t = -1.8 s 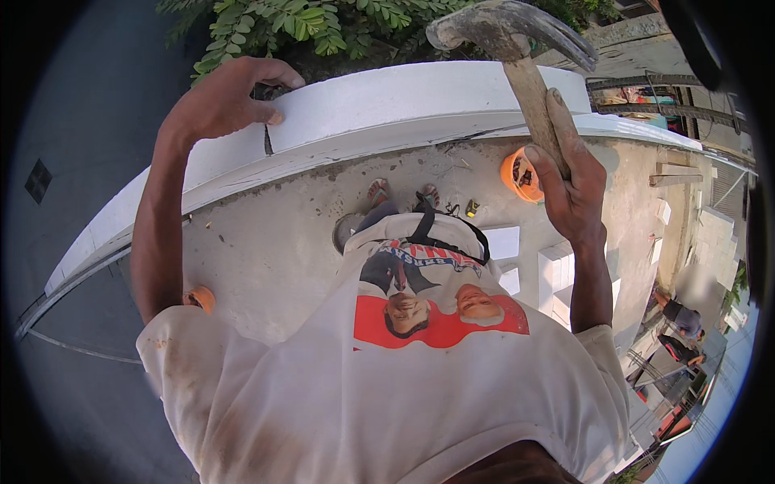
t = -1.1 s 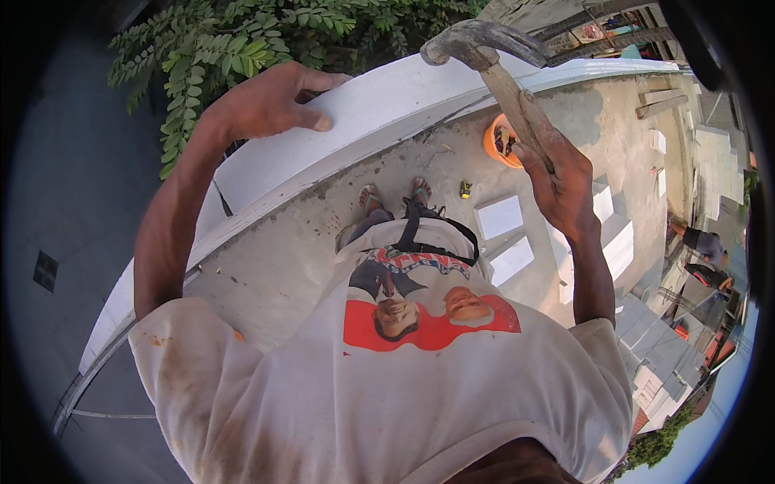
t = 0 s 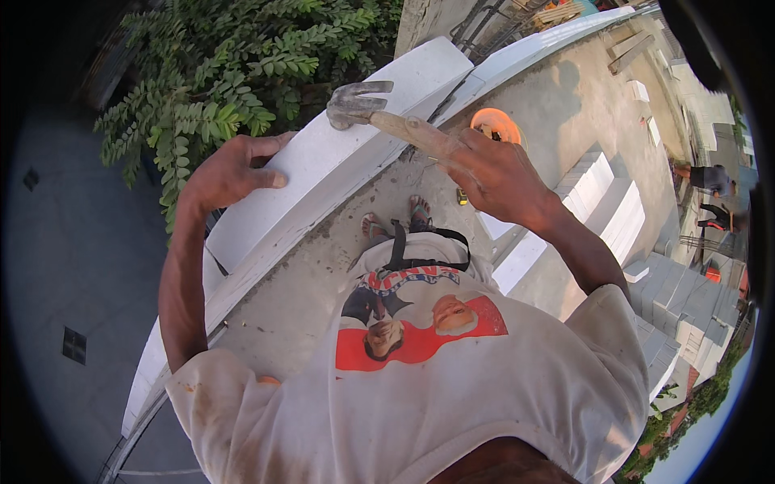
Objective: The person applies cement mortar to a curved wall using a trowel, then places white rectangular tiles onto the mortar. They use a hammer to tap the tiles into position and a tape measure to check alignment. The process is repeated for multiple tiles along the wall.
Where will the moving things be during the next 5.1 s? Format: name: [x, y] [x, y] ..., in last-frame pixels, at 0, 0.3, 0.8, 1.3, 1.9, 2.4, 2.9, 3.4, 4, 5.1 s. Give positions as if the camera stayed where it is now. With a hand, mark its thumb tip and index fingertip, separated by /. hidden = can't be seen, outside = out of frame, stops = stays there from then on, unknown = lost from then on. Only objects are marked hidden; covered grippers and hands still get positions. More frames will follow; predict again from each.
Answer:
claw hammer with wooden handle: [394, 125] [396, 128] [400, 124] [366, 148] [386, 166] [338, 242] [323, 238] [325, 246] [287, 192] [478, 232]
left hand: [282, 188]/[293, 142] [289, 186]/[298, 139] [290, 181]/[297, 134] [252, 213]/[273, 174] [235, 229]/[232, 193] [239, 260]/[204, 228] [245, 260]/[211, 228] [249, 253]/[214, 219] [250, 255]/[214, 218] [248, 271]/[210, 232]
right hand: [451, 173]/[433, 141] [448, 177]/[430, 149] [451, 170]/[433, 137] [421, 184]/[395, 154] [413, 202]/[386, 163] [378, 235]/[343, 224] [360, 230]/[328, 226] [351, 261]/[341, 245] [311, 216]/[317, 222] [473, 257]/[480, 256]

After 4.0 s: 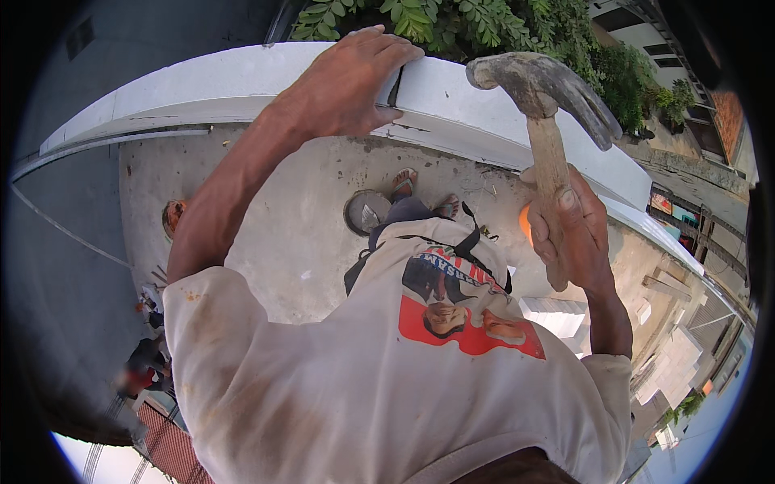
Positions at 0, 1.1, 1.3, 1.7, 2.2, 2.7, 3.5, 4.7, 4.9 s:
claw hammer with wooden handle: [546, 139] [506, 278] [470, 312] [470, 310] [489, 287] [479, 335] [527, 333] [537, 340] [540, 325]
orange bucket with yellow handle: [528, 224] [528, 224] [528, 224] [528, 224] [528, 224] [528, 224] [528, 224] [583, 256] [552, 260]
left hand: [392, 110]/[418, 50] [394, 123]/[435, 59] [438, 212]/[468, 195] [443, 221]/[436, 200] [464, 219]/[457, 195] [423, 294]/[418, 273] [447, 295]/[429, 270] [546, 269]/[537, 267] [522, 278]/[512, 279]
right hand: [554, 182]/[520, 176] [486, 290]/[487, 294] [452, 313]/[448, 317] [455, 315]/[450, 322] [472, 302]/[473, 300] [473, 345]/[473, 348] [519, 335]/[517, 338] [529, 350]/[533, 348] [531, 330]/[529, 330]

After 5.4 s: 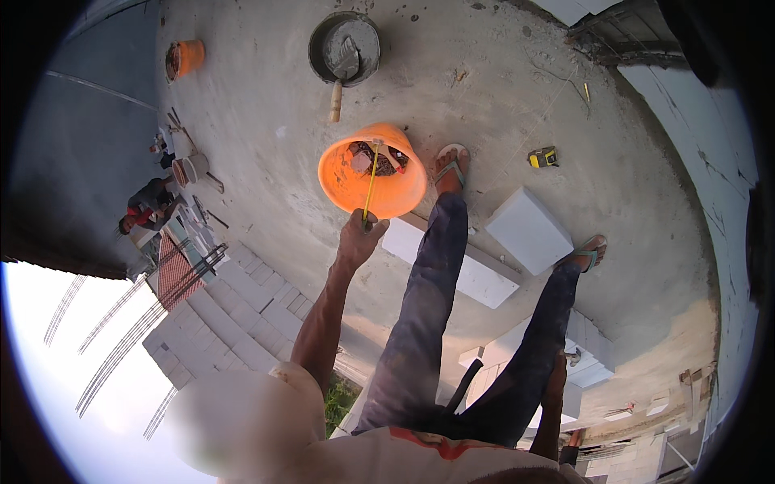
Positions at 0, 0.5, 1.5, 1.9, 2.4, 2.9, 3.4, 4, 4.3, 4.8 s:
orange bucket with yellow handle: [373, 173] [350, 172] stops
dark mortar bucket: [344, 50] [344, 50] [424, 77] [641, 224] [674, 283] [673, 277] stops
trowel with wooden handle: [340, 80] [340, 80] [340, 80] [340, 80] [340, 80] [629, 252] [642, 269] [710, 284] hidden hidden
left hand: [386, 226]/[371, 223] [375, 120]/[361, 100] [396, 87]/[383, 86] [619, 230]/[607, 221] [661, 296]/[657, 284] [501, 310]/[510, 268] [475, 279]/[459, 246] [482, 262]/[456, 234] stops
right hand: [562, 351]/[552, 344] [543, 341]/[556, 348] [522, 342]/[536, 348] [535, 342]/[544, 346] [545, 341]/[554, 340] [617, 262]/[618, 271] [627, 279]/[630, 278] [673, 329]/[689, 322] unknown

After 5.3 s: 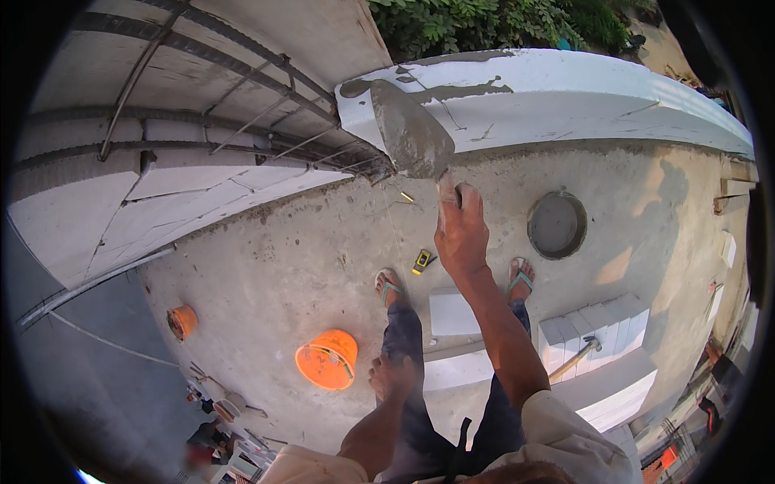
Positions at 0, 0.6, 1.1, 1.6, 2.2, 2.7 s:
trowel with wooden handle: [418, 139] [547, 253] [547, 249] [481, 135] [527, 103] [498, 245]
right hand: [449, 211]/[448, 174] [541, 273]/[545, 273] [547, 268]/[549, 275] [524, 214]/[526, 182] [540, 181]/[542, 142] [500, 283]/[509, 271]

